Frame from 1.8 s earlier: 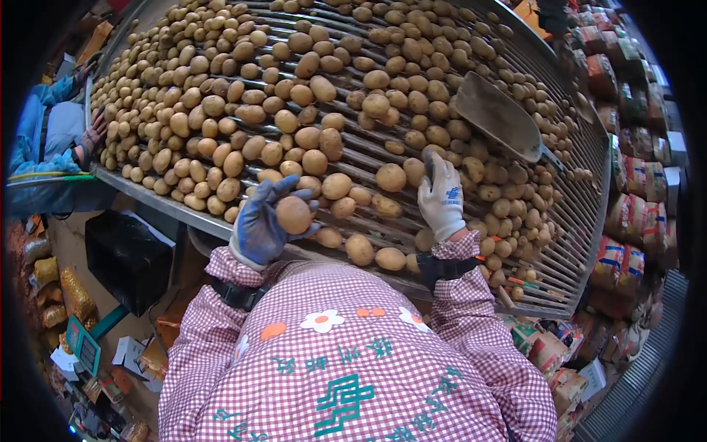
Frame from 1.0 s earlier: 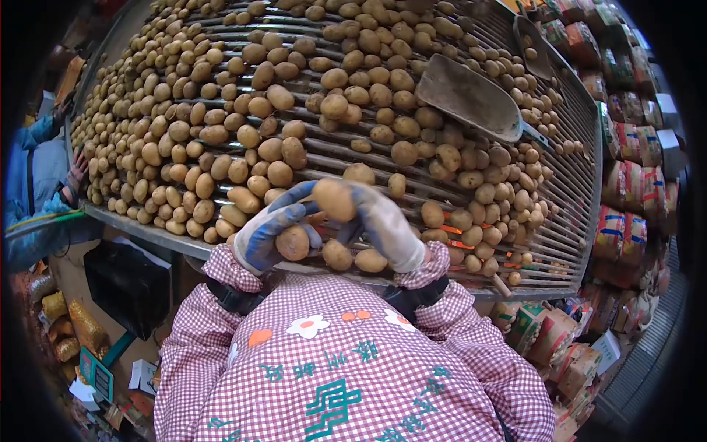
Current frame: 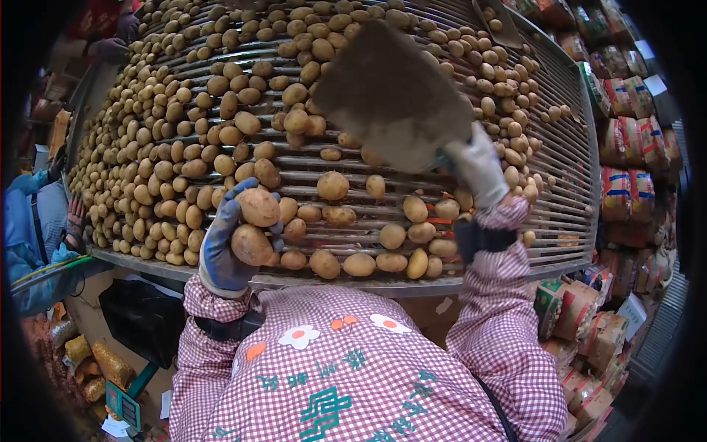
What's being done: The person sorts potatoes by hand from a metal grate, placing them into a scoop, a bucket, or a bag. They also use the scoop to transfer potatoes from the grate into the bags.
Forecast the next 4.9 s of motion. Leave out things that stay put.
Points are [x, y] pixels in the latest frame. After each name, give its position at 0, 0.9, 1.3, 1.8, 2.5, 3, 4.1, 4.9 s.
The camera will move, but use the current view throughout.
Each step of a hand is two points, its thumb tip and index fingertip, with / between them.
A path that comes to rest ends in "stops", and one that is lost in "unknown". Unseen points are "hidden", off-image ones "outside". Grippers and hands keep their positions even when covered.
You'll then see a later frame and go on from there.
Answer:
metal scoop with teal handle: [392, 97] [191, 217] [190, 238] [202, 235] [209, 232] [214, 232] [215, 230] [205, 224]
rough reddish-brown potato: [252, 244] [199, 255] [195, 271] [197, 262] [196, 258] [200, 258] [197, 254] [192, 249]
oval tan potato: [258, 207] [210, 234] [208, 253] [216, 254] [213, 253] [218, 253] [217, 256] [213, 245]
round pale potato: [333, 186] [333, 186] [324, 186] [296, 192] [188, 225] [203, 228] [203, 228] [193, 224]
scuffed brown potato: hidden hidden hidden hidden hidden [256, 181] [224, 233] [213, 221]
round brown potato: hidden hidden hidden hidden hidden hidden [197, 208] [172, 213]
left hand: [227, 203]/[254, 182] [203, 278]/[219, 259] [186, 294]/[192, 279] [183, 284]/[193, 272] [181, 276]/[192, 267] [186, 278]/[194, 268] [186, 278]/[191, 267] [179, 271]/[189, 261]
right hand: [448, 137]/[449, 124] [238, 269]/[238, 242] [320, 198]/[324, 164] [315, 171]/[283, 173] [250, 183]/[255, 157] [258, 169]/[253, 157] [211, 164]/[211, 153] [248, 134]/[240, 129]

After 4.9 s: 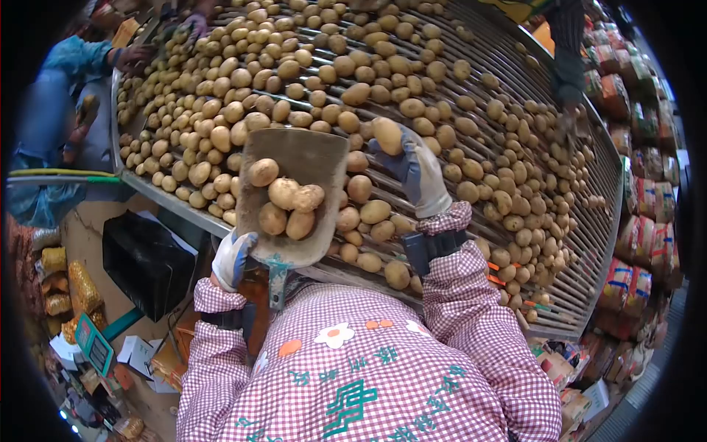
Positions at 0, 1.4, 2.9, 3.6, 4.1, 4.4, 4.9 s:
metal scoop with teal handle: [291, 197] [321, 231] [340, 267] [333, 262] [327, 261] stops
rough reddish-brown potato: [273, 218] [312, 262] [326, 290] [321, 286] stops
oval tan potato: [300, 222] [335, 258] [352, 293] [344, 289] [342, 288] stops
round pale potato: [284, 192] [332, 237] [345, 271] [338, 267] stops
scuffed brown potato: [308, 198] [336, 233] [358, 274] [349, 265] [344, 265] stops
round brown potato: [263, 172] [296, 212] [352, 243] [340, 240] [333, 241] stops
oblong blemished potato: hidden [418, 214] [378, 257] [359, 234] [350, 234] [341, 231] [343, 230]
small scuffed potato: hidden hidden hidden [436, 207] [314, 308] [331, 308] [330, 308]
left hand: [251, 236]/[263, 228] [299, 288]/[303, 271] [309, 309]/[312, 291] [305, 307]/[305, 287] [304, 311]/[304, 289] stops
right hand: [405, 138]/[387, 126] [532, 225]/[549, 219] [442, 233]/[436, 207] [435, 218]/[435, 198] [472, 198]/[486, 175] [417, 250]/[413, 221] [493, 263]/[501, 243]

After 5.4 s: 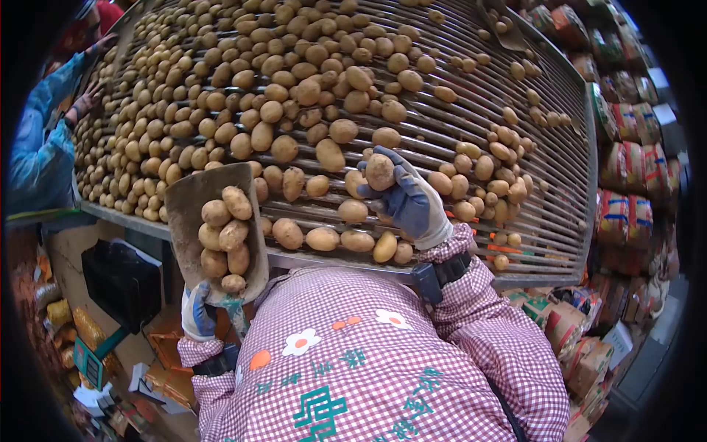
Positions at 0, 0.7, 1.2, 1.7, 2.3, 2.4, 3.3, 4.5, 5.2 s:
metal scoop with teal handle: [217, 234] [217, 237] [210, 244] [197, 300] [229, 401] [248, 410] [161, 383] [199, 246] [349, 144]
rough reddish-brown potato: [214, 263] [215, 265] [209, 272] [209, 315] [246, 402] [266, 409] hidden hidden hidden
oval tan potato: [237, 259] [239, 259] [229, 265] [212, 299] [234, 388] [252, 397] hidden hidden hidden
round pale potato: [212, 236] [212, 239] [204, 246] [195, 304] [231, 405] [251, 413] hidden hidden hidden
scuffed brown potato: [233, 234] [233, 235] [224, 240] [196, 288] [220, 395] [240, 406] hidden hidden hidden
round brown potato: [217, 213] [215, 215] [203, 221] [183, 293] [218, 409] [240, 421] hidden hidden hidden
oblong blemished potato: [236, 202] [237, 201] [230, 200] [185, 272] [205, 396] [225, 408] hidden hidden hidden
small scuffed potato: [233, 284] [236, 285] [231, 288] [224, 313] [250, 392] [269, 400] hidden hidden hidden
dusty tan potato: [380, 171] [322, 215] [312, 224] [299, 190] hidden hidden hidden hidden hidden
left hand: [201, 285]/[208, 270] [204, 287]/[205, 265] [201, 292]/[209, 270] [214, 332]/[213, 320] [259, 410]/[252, 401] [278, 417]/[271, 408] [176, 396]/[171, 386] [199, 290]/[205, 273] [328, 180]/[327, 166]
right hand: [403, 168]/[377, 152] [326, 205]/[310, 201] [310, 211]/[300, 208] [288, 183]/[289, 179] [224, 315]/[227, 314] [248, 349]/[242, 352] [226, 175]/[198, 161] [226, 192]/[215, 166] [476, 161]/[495, 144]

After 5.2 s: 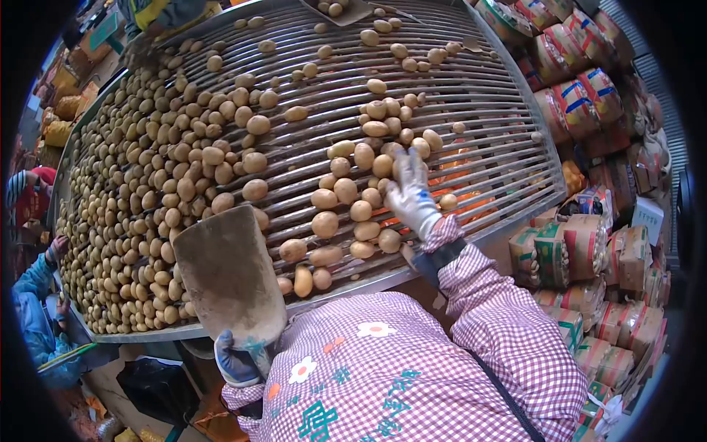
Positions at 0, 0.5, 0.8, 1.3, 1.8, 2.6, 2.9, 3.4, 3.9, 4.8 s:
metal scoop with teal handle: [230, 276] [237, 269] [241, 269] [249, 267] [258, 267] [200, 302] [219, 314] [221, 314] stops
round rough potato: hidden [372, 153] [372, 153] [364, 155] [258, 300] [213, 316] [228, 325] stops
left hand: [226, 334]/[225, 308] [224, 323]/[228, 304] [224, 320]/[228, 305] [236, 313]/[238, 296] [247, 315]/[243, 292] [221, 350]/[215, 337] [234, 361]/[224, 345] [239, 364]/[232, 348] stops
right hand: [388, 185]/[402, 149] [364, 208]/[361, 176] [377, 170]/[377, 145] [358, 165]/[363, 142] [382, 115]/[385, 100] [317, 254]/[291, 231] [290, 216]/[272, 194] [322, 233]/[307, 204] [406, 153]/[410, 133] [322, 257]/[304, 239]

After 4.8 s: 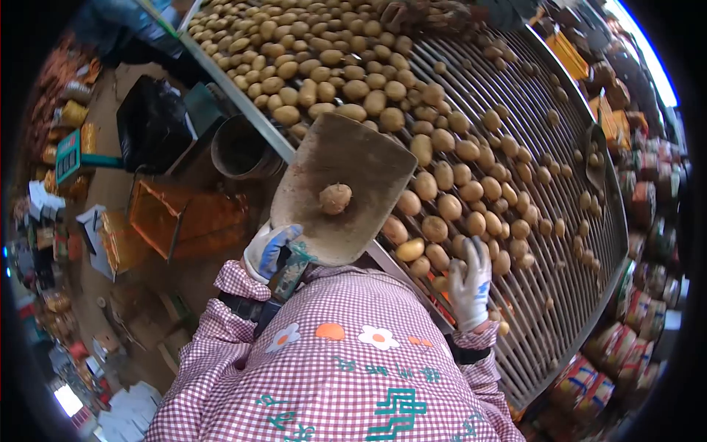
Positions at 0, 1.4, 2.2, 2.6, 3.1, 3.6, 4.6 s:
metal scoop with teal handle: [340, 188] [213, 344] [267, 205] [272, 206] [272, 170] [277, 139] [289, 128]
smooth brown potato: hidden hidden hidden hidden [357, 173] [348, 170] [299, 133]
left hand: [294, 228]/[303, 211] [210, 369]/[200, 362] [246, 249]/[248, 233] [244, 245]/[246, 227] [233, 201]/[242, 189] [233, 160]/[244, 152] [236, 136]/[253, 127]
right hand: [456, 263]/[469, 242] [374, 245]/[387, 204] [418, 217]/[417, 188] [381, 187]/[390, 178] [357, 179]/[362, 161] [343, 176]/[350, 155] [371, 114]/[400, 99]

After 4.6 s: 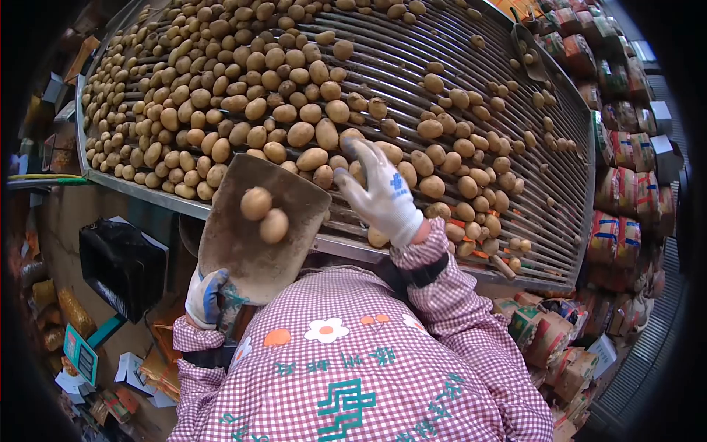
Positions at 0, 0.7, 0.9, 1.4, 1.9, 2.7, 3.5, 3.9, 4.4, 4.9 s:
metal scoop with teal handle: [262, 227] [272, 224] [274, 225] [276, 220] [297, 220] [302, 221] [317, 220] [343, 232] [344, 238] [368, 229]
smooth brown potato: [274, 225] [265, 265] [272, 265] [272, 265] [286, 264] [290, 265] [313, 267] [346, 278] [351, 280] [374, 275]
oval brown potato: [256, 203] [257, 234] [257, 243] [259, 240] [274, 240] [279, 242] [313, 254] [332, 260] [334, 263] [357, 258]
rough oblong potato: hidden [262, 232] [232, 234] [237, 227] [255, 223] [260, 224] [283, 230] [315, 246] [313, 253] [334, 247]
oval golden potato: hidden hidden hidden [266, 213] [286, 213] [290, 213] [312, 215] [334, 228] [336, 233] [360, 229]
round pinkish potato: hidden hidden hidden hidden [317, 227] [308, 245] [327, 245] [355, 252] [358, 255] [384, 252]
plump tan potato: hidden hidden hidden hidden [442, 203] [317, 232] [327, 248] [372, 229] [398, 226] [401, 222]
large oval potato: hidden hidden hidden hidden hidden hidden [409, 213] [397, 226] [426, 201] [421, 210]
left hand: [223, 273]/[228, 247] [231, 268]/[241, 249] [230, 265]/[240, 239] [230, 258]/[236, 242] [247, 256]/[256, 233] [253, 256]/[263, 229] [279, 266]/[285, 242] [340, 257]/[336, 227] [323, 290]/[315, 253] [343, 285]/[332, 245]
right hand: [340, 177]/[355, 139] [338, 174]/[343, 133] [378, 165]/[381, 137] [418, 186]/[439, 166] [453, 195]/[454, 176] [389, 228]/[390, 196] [413, 229]/[424, 200] [416, 227]/[426, 197] [417, 205]/[422, 185] [444, 189]/[436, 160]

